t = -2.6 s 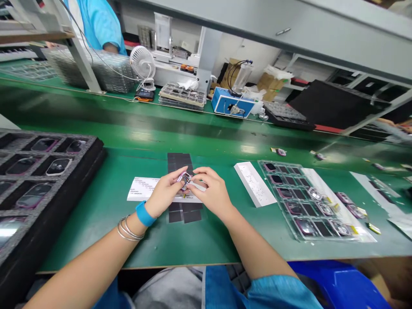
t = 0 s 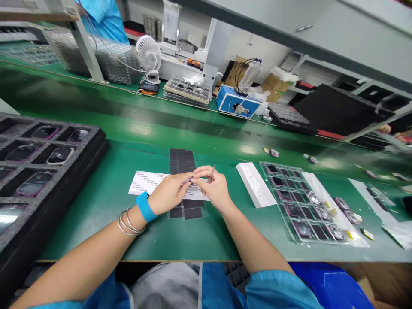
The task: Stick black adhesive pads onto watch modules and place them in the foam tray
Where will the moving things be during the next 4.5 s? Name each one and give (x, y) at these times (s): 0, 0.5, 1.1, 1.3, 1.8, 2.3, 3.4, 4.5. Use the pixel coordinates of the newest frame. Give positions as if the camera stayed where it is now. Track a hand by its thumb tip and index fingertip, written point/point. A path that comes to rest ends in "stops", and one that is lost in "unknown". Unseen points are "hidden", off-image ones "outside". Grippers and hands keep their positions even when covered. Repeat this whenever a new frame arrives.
purple watch module with yellow battery: (191, 181) (190, 181) (187, 181) (188, 180) (187, 178) (181, 175) (195, 194) (197, 194)
metal tweezers: (212, 173) (218, 169) (217, 169) (216, 170) (208, 172) (214, 169) (221, 170) (221, 169)
left hand: (192, 184)/(201, 176) (190, 178)/(200, 173) (187, 176)/(199, 176) (186, 176)/(198, 176) (193, 175)/(195, 167) (187, 174)/(189, 167) (203, 196)/(200, 182) (202, 196)/(203, 182)
right hand: (192, 180)/(194, 178) (202, 169)/(195, 171) (200, 171)/(195, 172) (200, 172)/(194, 172) (200, 174)/(190, 167) (203, 171)/(198, 172) (210, 179)/(210, 175) (211, 179)/(210, 176)

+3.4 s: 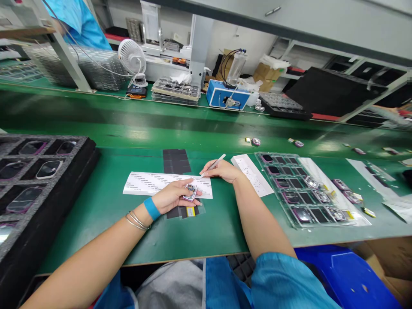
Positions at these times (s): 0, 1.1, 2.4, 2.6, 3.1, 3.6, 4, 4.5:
purple watch module with yellow battery: (190, 192) (191, 192) (173, 168) (173, 168) (173, 168) (174, 169) (184, 172) (311, 168)
metal tweezers: (213, 165) (213, 164) (204, 170) (204, 170) (204, 170) (222, 166) hidden hidden
left hand: (196, 193)/(194, 180) (196, 193)/(197, 179) (175, 167)/(176, 155) (175, 167)/(176, 156) (175, 167)/(176, 156) (180, 170)/(176, 156) (183, 171)/(184, 159) (182, 173)/(179, 159)
right hand: (204, 175)/(203, 172) (204, 175)/(203, 172) (188, 170)/(189, 167) (187, 170)/(188, 168) (187, 170)/(188, 168) (205, 163)/(204, 158) (173, 184)/(181, 168) (285, 168)/(293, 158)

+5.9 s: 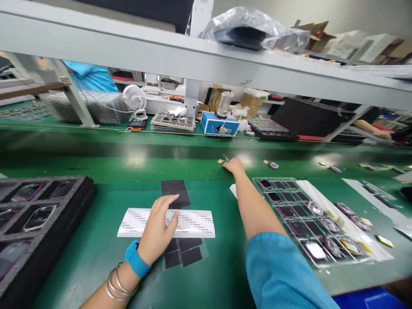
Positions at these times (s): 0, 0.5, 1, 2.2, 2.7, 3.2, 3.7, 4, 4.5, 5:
purple watch module with yellow battery: (227, 164) (182, 216) (174, 230) (177, 235) (180, 232) (183, 232) (183, 230) (182, 228) (180, 225) (180, 235)
metal tweezers: (226, 158) (220, 173) (208, 204) (196, 218) (193, 220) (242, 183) (240, 185) (211, 208) (214, 212) (205, 221)
left hand: (176, 212)/(179, 196) (180, 212)/(177, 194) (187, 221)/(183, 213) (186, 219)/(191, 209) (184, 223)/(191, 209) (188, 221)/(187, 205) (188, 220)/(187, 209) (188, 221)/(188, 208) (185, 221)/(188, 207) (186, 222)/(190, 213)
right hand: (222, 166)/(228, 165) (190, 216)/(180, 200) (190, 213)/(189, 213) (187, 215)/(182, 213) (188, 214)/(181, 214) (237, 186)/(233, 184) (235, 185)/(232, 185) (199, 207)/(197, 206) (212, 198)/(201, 211) (196, 214)/(189, 216)

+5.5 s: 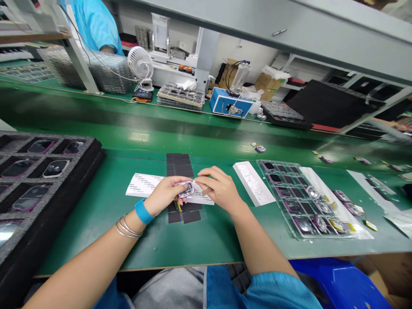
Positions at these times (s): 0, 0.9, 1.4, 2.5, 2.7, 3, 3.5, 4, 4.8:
purple watch module with yellow battery: (187, 189) (186, 189) (184, 187) (188, 187) (185, 182) (186, 188) (194, 198) stops
metal tweezers: (208, 189) (204, 186) (202, 184) (207, 175) (221, 168) (230, 170) (217, 172) (216, 171) (219, 169)
left hand: (191, 186)/(195, 182) (189, 186)/(197, 182) (186, 185)/(195, 181) (194, 184)/(196, 180) (190, 180)/(189, 176) (191, 188)/(195, 181) (198, 202)/(197, 186) (199, 201)/(198, 185) (198, 197)/(201, 186)
right hand: (201, 181)/(194, 183) (194, 184)/(186, 185) (188, 182)/(186, 181) (191, 178)/(190, 176) (206, 167)/(201, 164) (230, 152)/(217, 169) (207, 180)/(208, 177) (206, 178)/(207, 174) (211, 169)/(210, 167)

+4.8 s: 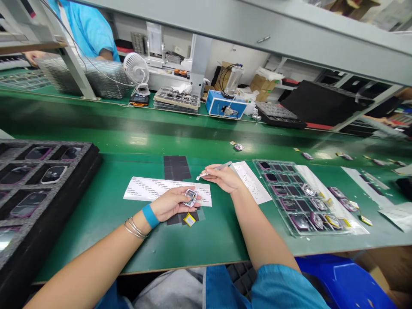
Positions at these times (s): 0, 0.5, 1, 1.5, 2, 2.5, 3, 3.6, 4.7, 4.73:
purple watch module with yellow battery: (191, 197) (176, 178) (175, 176) (175, 176) (174, 177) (175, 177) (177, 177) (271, 160) hidden hidden
metal tweezers: (215, 170) (210, 176) (205, 179) (205, 178) (205, 178) (207, 177) (192, 178) (262, 160) (281, 155) (282, 155)
left hand: (195, 199)/(198, 187) (178, 176)/(179, 168) (177, 175)/(178, 166) (177, 174)/(178, 165) (177, 174)/(178, 165) (181, 179)/(179, 166) (185, 181)/(181, 169) (182, 178)/(176, 162) (175, 175)/(171, 167) (175, 175)/(171, 167)
right hand: (206, 170)/(206, 168) (198, 172)/(200, 171) (192, 175)/(193, 173) (191, 176)/(192, 173) (190, 176)/(192, 173) (191, 176)/(193, 173) (180, 190)/(183, 174) (248, 161)/(250, 152) (285, 171)/(285, 171) (275, 166)/(275, 165)

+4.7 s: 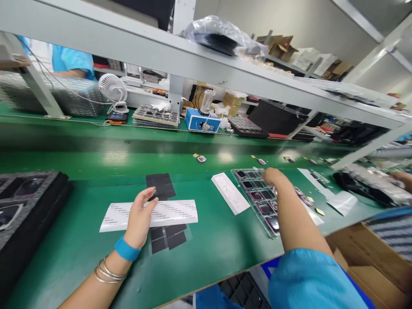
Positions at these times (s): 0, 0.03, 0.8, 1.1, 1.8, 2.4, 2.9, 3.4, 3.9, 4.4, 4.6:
purple watch module with yellow battery: (262, 161) (262, 161) (175, 186) (163, 220) (158, 208) (164, 213) (164, 213) (165, 216) (168, 214) (168, 217) (167, 218)
metal tweezers: (252, 166) (252, 166) (209, 194) (178, 215) (181, 202) (183, 205) (177, 208) (193, 192) (231, 173) (189, 209) (188, 209)
left hand: (158, 197)/(154, 189) (158, 197)/(154, 189) (150, 190)/(144, 180) (169, 225)/(176, 210) (167, 207)/(167, 197) (172, 207)/(174, 205) (170, 210)/(174, 208) (174, 208)/(173, 204) (177, 210)/(175, 201) (178, 215)/(174, 199) (178, 215)/(175, 200)
right hand: (256, 179)/(257, 179) (249, 175)/(249, 174) (176, 195)/(170, 176) (169, 228)/(156, 210) (167, 213)/(167, 210) (173, 203)/(169, 203) (175, 206)/(167, 206) (187, 189)/(184, 192) (227, 175)/(223, 175) (180, 206)/(173, 210) (179, 206)/(172, 209)

